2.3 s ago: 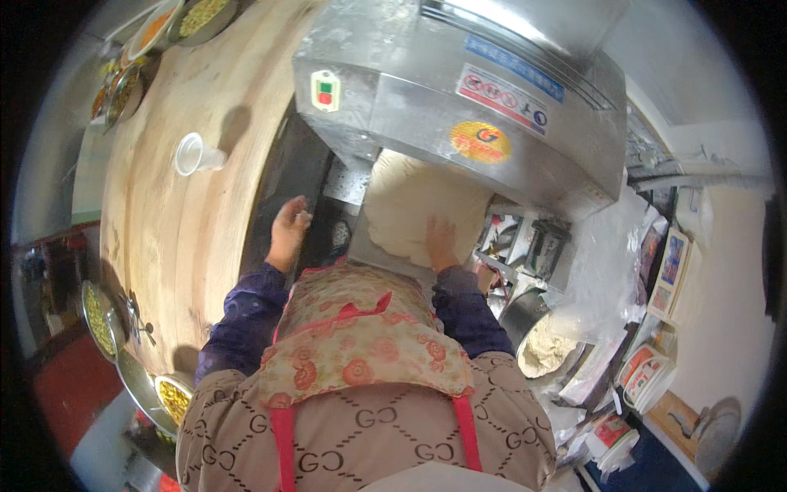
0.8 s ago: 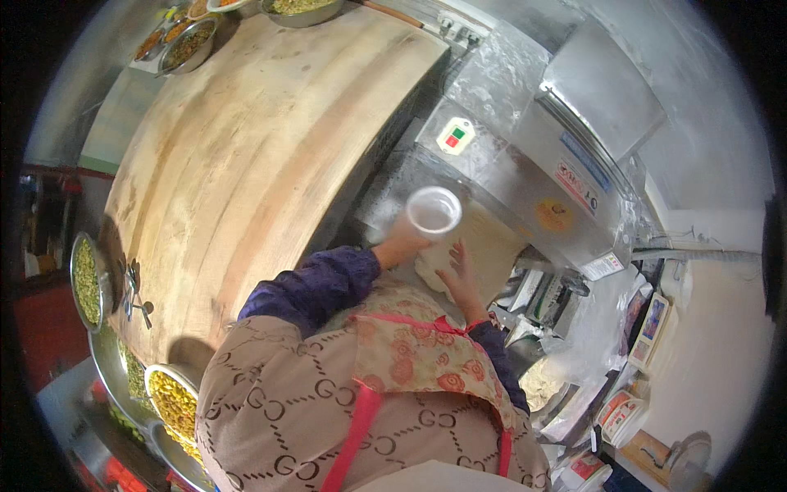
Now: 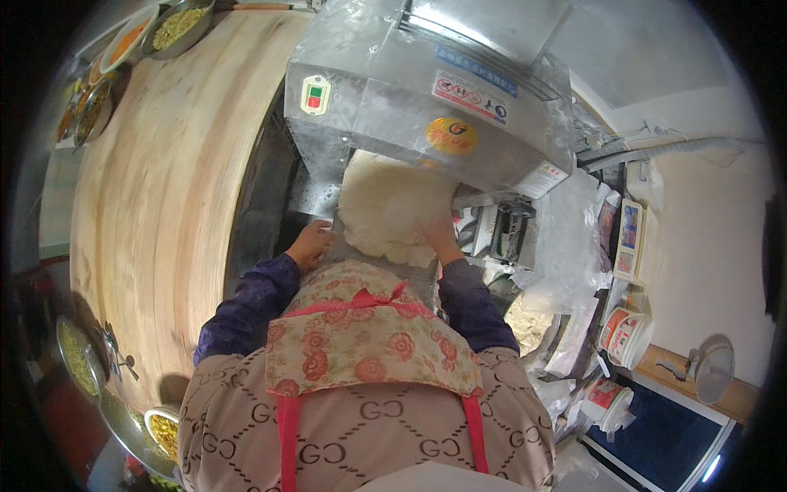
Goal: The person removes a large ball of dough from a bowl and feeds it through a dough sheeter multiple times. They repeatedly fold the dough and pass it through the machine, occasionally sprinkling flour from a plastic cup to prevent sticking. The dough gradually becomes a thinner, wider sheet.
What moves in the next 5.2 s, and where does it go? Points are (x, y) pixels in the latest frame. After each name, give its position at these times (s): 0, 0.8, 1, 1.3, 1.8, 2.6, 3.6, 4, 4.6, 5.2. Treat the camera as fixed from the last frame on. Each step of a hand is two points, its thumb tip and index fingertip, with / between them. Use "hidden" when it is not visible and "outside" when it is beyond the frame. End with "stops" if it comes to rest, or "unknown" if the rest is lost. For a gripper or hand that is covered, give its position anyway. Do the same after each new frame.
translucent plastic cup: (416, 202) hidden hidden hidden hidden hidden (472, 254) (519, 260) (572, 255) (575, 256)
left hand: (334, 240)/(333, 228) (320, 237)/(319, 233) (323, 238)/(323, 235) (327, 241)/(328, 236) (332, 242)/(332, 237) (337, 247)/(336, 242) (332, 244)/(331, 243) (344, 244)/(346, 240) (347, 240)/(347, 237) (333, 234)/(336, 232)
right hand: (414, 226)/(425, 212) (435, 246)/(452, 226) (435, 261)/(451, 240) (434, 267)/(448, 248) (428, 276)/(432, 260) (424, 265)/(438, 249) (480, 269)/(469, 262) (508, 271)/(514, 263) (562, 262)/(571, 263) (570, 265)/(579, 275)

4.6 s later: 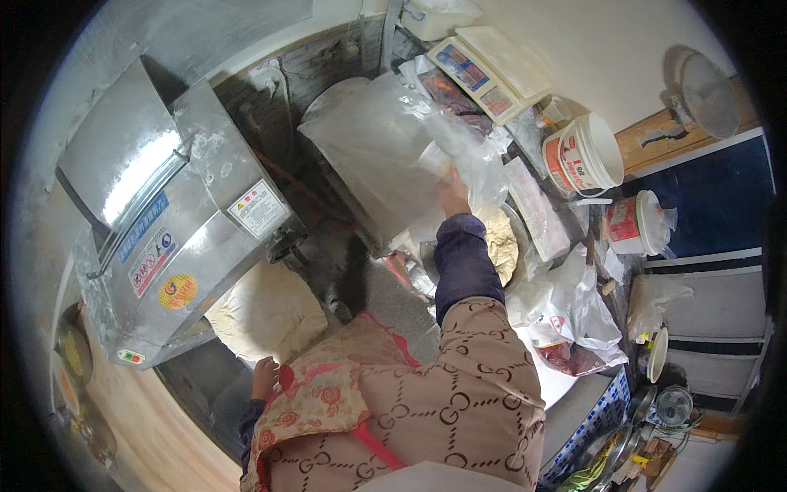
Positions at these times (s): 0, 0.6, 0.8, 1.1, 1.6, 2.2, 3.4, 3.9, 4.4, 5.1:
translucent plastic cup: (437, 162) (440, 160) (439, 159) (451, 167) (530, 140) (521, 133) stops
large piece of smooth dough: (266, 312) (266, 312) (266, 312) (266, 312) (266, 312) (266, 312) (263, 310) (277, 332) (266, 319) (268, 318)
left hand: (271, 361)/(272, 355) (266, 362)/(267, 356) (270, 364)/(272, 361) (267, 358)/(265, 353) (264, 370)/(261, 365) (272, 379)/(267, 371) (271, 359)/(266, 346) (300, 390)/(296, 376) (256, 334)/(247, 316) (276, 356)/(269, 337)
right hand: (438, 178)/(451, 164) (450, 169)/(469, 166) (434, 164)/(453, 158) (462, 167)/(466, 159) (537, 149)/(539, 152) (494, 169)/(514, 163) (305, 323)/(293, 316) (337, 349)/(326, 337) (293, 295)/(283, 278) (316, 301)/(303, 290)

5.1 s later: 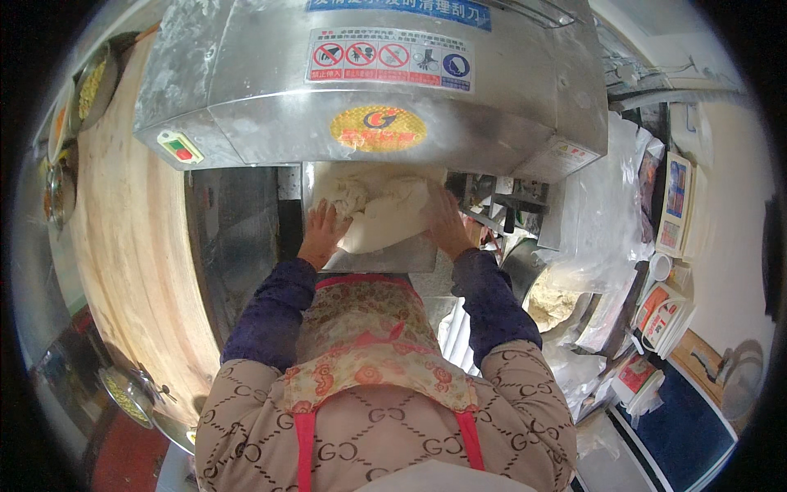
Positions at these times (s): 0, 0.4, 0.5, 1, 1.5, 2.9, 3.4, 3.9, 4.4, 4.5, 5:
large piece of smooth dough: (375, 207) (376, 210) (376, 216) (369, 227) (372, 206) (378, 207) stops
left hand: (337, 240)/(349, 218) (346, 236)/(349, 216) (343, 249)/(347, 228) (339, 256)/(346, 240) (333, 196)/(333, 188) (340, 230)/(332, 194) (336, 229)/(328, 194) (334, 228)/(323, 192) stops
right hand: (426, 225)/(423, 206) (417, 217)/(412, 197) (411, 225)/(405, 204) (415, 243)/(402, 234) (411, 215)/(429, 180) (425, 220)/(423, 215) (430, 221)/(428, 217) (433, 224)/(434, 222) (460, 233)/(458, 226) (470, 231)/(464, 224) (465, 227)/(467, 221)

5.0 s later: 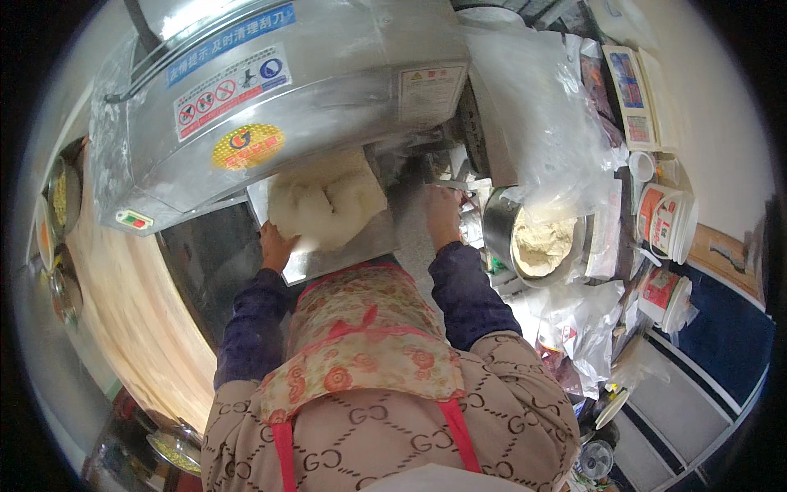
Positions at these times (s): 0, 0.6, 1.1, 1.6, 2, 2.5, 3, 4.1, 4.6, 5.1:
large piece of smooth dough: (326, 203) (324, 208) (324, 229) (326, 212) (329, 211) (326, 211) (330, 243) (332, 215) (332, 219) (324, 214)
left hand: (298, 236)/(279, 215) (297, 226)/(284, 215) (297, 264)/(301, 255) (279, 240)/(288, 232) (304, 241)/(292, 204) (295, 217)/(289, 208) (292, 252)/(303, 255) (298, 226)/(271, 204) (292, 215)/(288, 203) (283, 219)/(282, 206)
right hand: (418, 196)/(420, 190) (362, 219)/(361, 187) (366, 248)/(362, 221) (377, 223)/(369, 204) (375, 213)/(374, 185) (366, 211)/(359, 189) (377, 242)/(370, 236) (367, 197)/(377, 184) (374, 214)/(376, 187) (372, 194)/(362, 182)

